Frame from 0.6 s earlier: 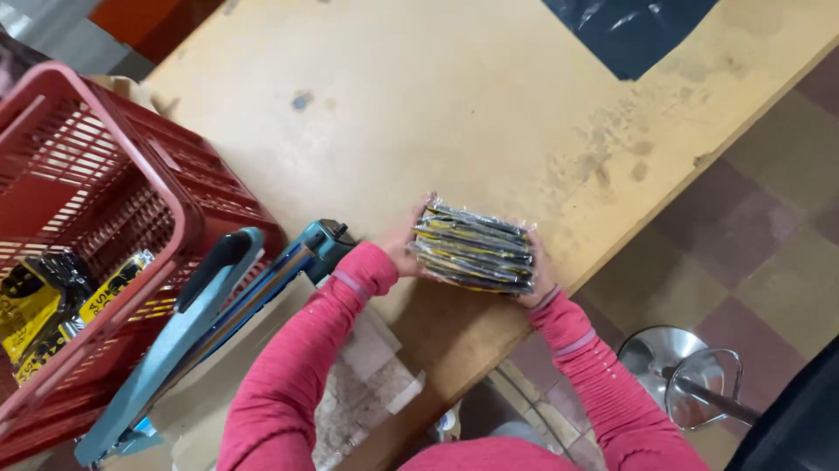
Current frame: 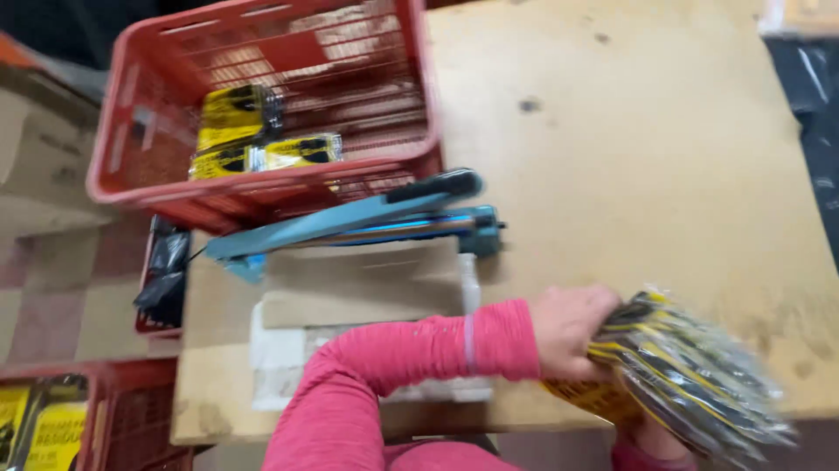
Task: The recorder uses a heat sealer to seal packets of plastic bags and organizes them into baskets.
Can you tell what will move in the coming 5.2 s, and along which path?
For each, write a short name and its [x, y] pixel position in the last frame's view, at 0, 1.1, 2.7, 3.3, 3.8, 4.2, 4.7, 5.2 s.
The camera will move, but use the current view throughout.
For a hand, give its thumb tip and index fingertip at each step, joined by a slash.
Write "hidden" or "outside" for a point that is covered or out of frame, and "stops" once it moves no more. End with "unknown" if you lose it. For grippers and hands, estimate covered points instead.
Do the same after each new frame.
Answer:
thick stack of yellow bag packets: [682, 373] [317, 118] hidden hidden hidden hidden [269, 116] [269, 116]
stack of yellow bag packets: hidden hidden outside outside outside outside outside [225, 354]
right hand: [639, 442]/[656, 398] [362, 115]/[369, 111] [169, 253]/[164, 253] [70, 447]/[55, 429] [94, 466]/[89, 447] [53, 450]/[53, 415] [28, 396]/[28, 362] [256, 335]/[255, 316]

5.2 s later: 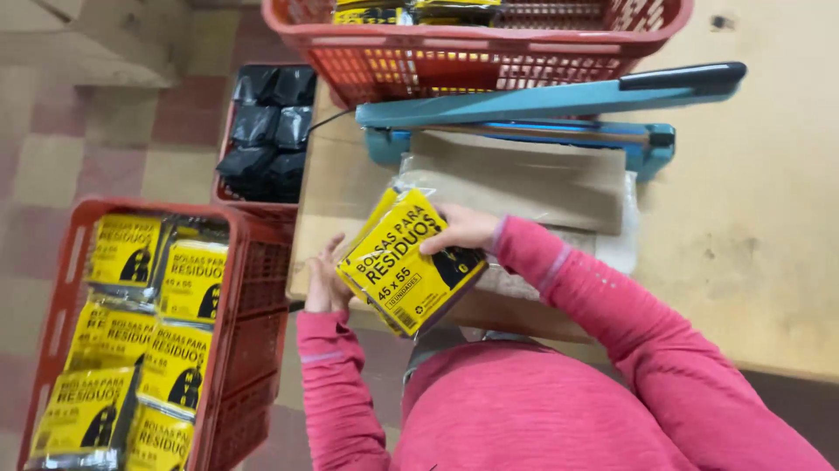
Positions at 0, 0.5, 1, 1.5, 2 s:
stack of yellow bag packets: [409, 262] [326, 233] [332, 226] stops
single yellow bag packet: hidden hidden hidden [340, 189] [391, 259]
left hand: [306, 257]/[342, 237] [320, 243]/[303, 234] [351, 223]/[324, 216] [333, 200]/[326, 184] [355, 255]/[356, 244]
right hand: [420, 247]/[408, 227] [340, 227]/[324, 210] [377, 223]/[364, 195] [374, 194]/[383, 154] [449, 240]/[447, 232]

